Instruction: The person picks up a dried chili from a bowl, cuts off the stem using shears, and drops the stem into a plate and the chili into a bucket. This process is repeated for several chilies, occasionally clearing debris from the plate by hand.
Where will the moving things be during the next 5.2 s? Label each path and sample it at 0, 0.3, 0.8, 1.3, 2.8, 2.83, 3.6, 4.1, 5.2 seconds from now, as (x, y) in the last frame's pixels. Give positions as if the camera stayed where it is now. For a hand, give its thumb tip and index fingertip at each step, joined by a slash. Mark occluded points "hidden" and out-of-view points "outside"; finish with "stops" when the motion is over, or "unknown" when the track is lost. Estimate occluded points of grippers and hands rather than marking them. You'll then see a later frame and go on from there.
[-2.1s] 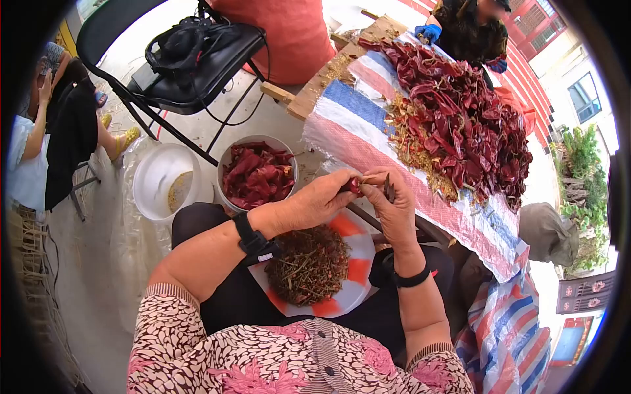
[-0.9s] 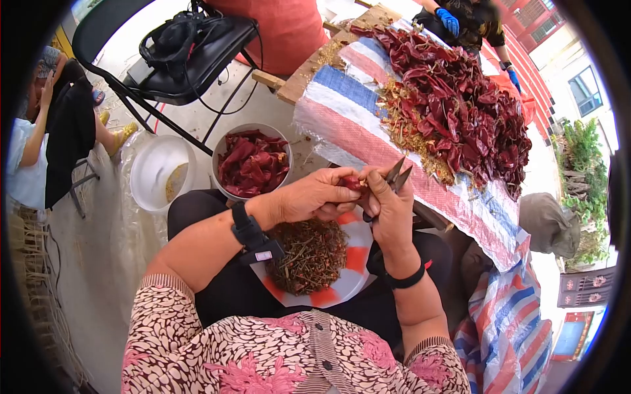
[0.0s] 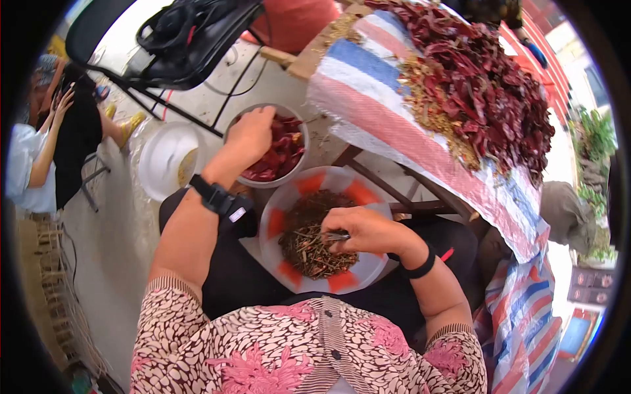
small metal shears: (337, 235) (424, 164) (484, 123) (482, 146) (416, 160) (417, 161) (373, 210) (484, 145) (406, 160)
dried red chili: hidden hidden hidden (465, 104) (383, 154) (383, 156) (315, 148) hidden hidden
left hand: (266, 127)/(269, 115) (280, 162)/(278, 152) (298, 183)/(300, 171) (366, 173)/(373, 165) (381, 147)/(388, 162) (381, 148)/(388, 164) (320, 158)/(320, 152) (298, 164)/(306, 143) (362, 150)/(371, 152)
right hand: (335, 252)/(331, 237) (403, 162)/(403, 156) (478, 123)/(486, 114) (473, 123)/(475, 119) (399, 149)/(395, 151) (399, 149)/(395, 151) (364, 218)/(367, 204) (478, 145)/(483, 131) (383, 151)/(385, 136)

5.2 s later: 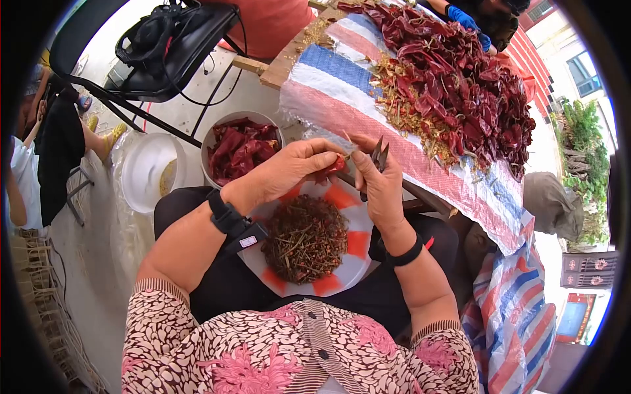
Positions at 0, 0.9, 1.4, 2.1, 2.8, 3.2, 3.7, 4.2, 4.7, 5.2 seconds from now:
small metal shears: (378, 162) (374, 165) (347, 196) (461, 143) (378, 168) (371, 167) (345, 176) (364, 168) (345, 193) (469, 151)
dried red chili: (330, 167) (344, 172) (287, 157) hidden hidden hidden hidden hidden hidden hidden
dried red chili: hidden hidden hidden hidden (352, 152) (337, 159) (331, 157) (337, 175) (287, 159) hidden
left hand: (333, 155)/(343, 156) (342, 182)/(344, 180) (276, 162)/(288, 149) (281, 175)/(288, 160) (348, 165)/(358, 145) (342, 172)/(347, 153) (333, 171)/(334, 168) (334, 187)/(333, 176) (278, 164)/(287, 153) (270, 178)/(281, 157)
right hand: (353, 155)/(356, 139) (356, 154)/(356, 168) (340, 207)/(340, 198) (453, 145)/(464, 139) (348, 167)/(357, 142) (344, 163)/(346, 155) (349, 168)/(344, 161) (352, 157)/(351, 160) (331, 197)/(332, 191) (463, 143)/(464, 137)

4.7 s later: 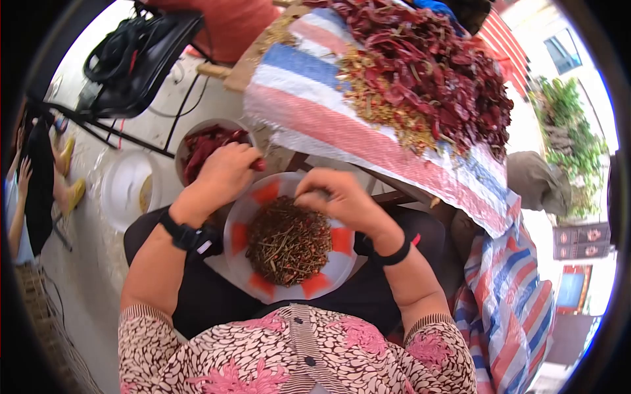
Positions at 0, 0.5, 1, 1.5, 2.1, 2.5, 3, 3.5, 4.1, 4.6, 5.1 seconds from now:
small metal shears: (317, 195) (446, 138) (465, 148) (342, 169) (323, 180) (327, 175) (333, 176) (408, 141) (452, 118) (329, 179) (313, 180)
dried red chili: hidden hidden (452, 112) (309, 163) (288, 179) (288, 185) (285, 186) hidden hidden hidden hidden
dried red chili: hidden hidden hidden hidden hidden hidden hidden hidden (438, 89) (297, 159) (289, 181)
left hand: (249, 170)/(256, 159) (243, 185)/(252, 162) (291, 193)/(300, 177) (298, 172)/(309, 146) (298, 171)/(308, 161) (297, 183)/(297, 191) (286, 195)/(286, 192) (240, 176)/(250, 152) (281, 174)/(285, 166) (295, 173)/(304, 164) (298, 182)/(301, 180)
right hand: (303, 200)/(304, 194) (439, 131)/(440, 124) (455, 129)/(453, 120) (329, 159)/(322, 152) (307, 173)/(304, 164) (306, 172)/(306, 167) (319, 168)/(315, 169) (396, 134)/(396, 123) (442, 105)/(451, 99) (304, 175)/(310, 155) (294, 171)/(298, 164)

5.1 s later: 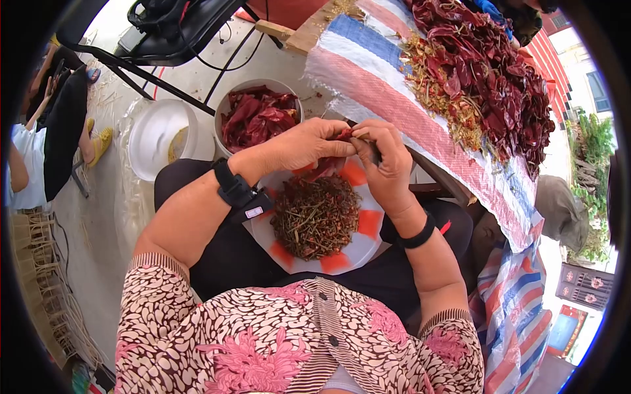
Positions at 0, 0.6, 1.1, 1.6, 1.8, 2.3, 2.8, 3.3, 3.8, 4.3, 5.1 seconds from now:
small metal shears: (373, 151) (371, 150) (369, 154) (350, 172) (333, 215) hidden hidden hidden (258, 133) (284, 131) hidden
dried red chili: (333, 153) (326, 163) (324, 161) (314, 166) (304, 170) (280, 179) (283, 187) (287, 189) (243, 127) hidden hidden
left hand: (357, 150)/(357, 150) (344, 165)/(338, 175) (341, 171)/(333, 178) (308, 179)/(305, 179) (282, 132)/(286, 116) (241, 121)/(246, 112) (230, 137)/(235, 127) (222, 124)/(225, 121) (188, 122)/(196, 118) (194, 119)/(202, 115) (236, 124)/(239, 119)
right hand: (355, 138)/(360, 131) (362, 138)/(354, 146) (352, 149)/(346, 150) (333, 173)/(334, 182) (330, 223)/(335, 212) (288, 213)/(288, 208) (281, 194)/(281, 188) (289, 188)/(289, 190) (246, 131)/(242, 130) (277, 129)/(280, 112) (324, 110)/(325, 100)

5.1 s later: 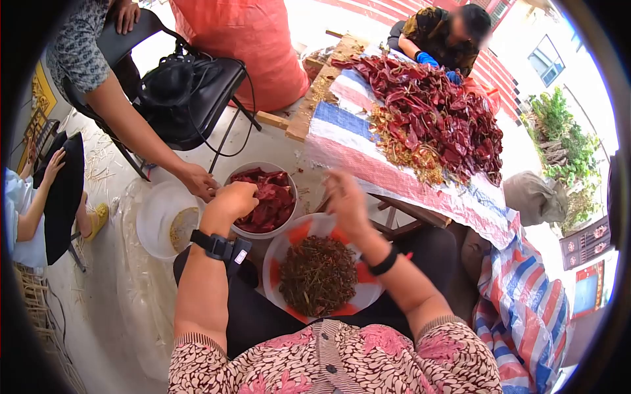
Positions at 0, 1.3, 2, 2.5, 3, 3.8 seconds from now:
small metal shears: hidden (368, 260) (347, 270) (347, 271) (349, 266) hidden
translucent white plastic bucket: (172, 220) (172, 220) (172, 222) (219, 227) (263, 194) (262, 194)
dried red chili: hidden (370, 238) (330, 265) (321, 264) (324, 258) (268, 208)
left hand: (255, 202)/(254, 197) (342, 250)/(349, 237) (205, 232)/(197, 228) (243, 225)/(240, 223) (277, 228)/(277, 225) (319, 270)/(320, 268)
right hand: (327, 183)/(325, 175) (357, 246)/(355, 252) (335, 269)/(332, 268) (335, 266)/(332, 266) (338, 263)/(335, 263) (397, 172)/(391, 171)

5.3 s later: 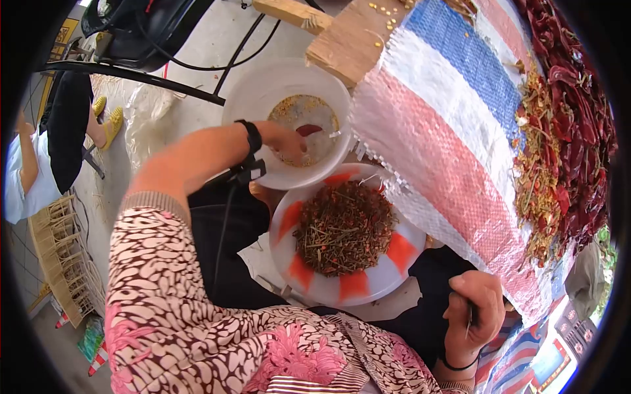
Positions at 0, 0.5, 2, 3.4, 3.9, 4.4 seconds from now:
small metal shears: (470, 315) (461, 297) (449, 321) (457, 308) (466, 321) (458, 311)
dried red chili: (308, 130) (311, 129) (417, 295) (441, 294) (449, 321) (448, 302)
left hand: (297, 161)/(307, 153) (301, 144)/(306, 133) (408, 300)/(422, 293) (428, 287)/(445, 294) (448, 321)/(452, 312) (439, 302)/(444, 295)
right hand: (448, 290)/(457, 283) (442, 275)/(441, 270) (422, 338)/(440, 310) (441, 322)/(447, 299) (443, 334)/(463, 310) (439, 330)/(456, 301)

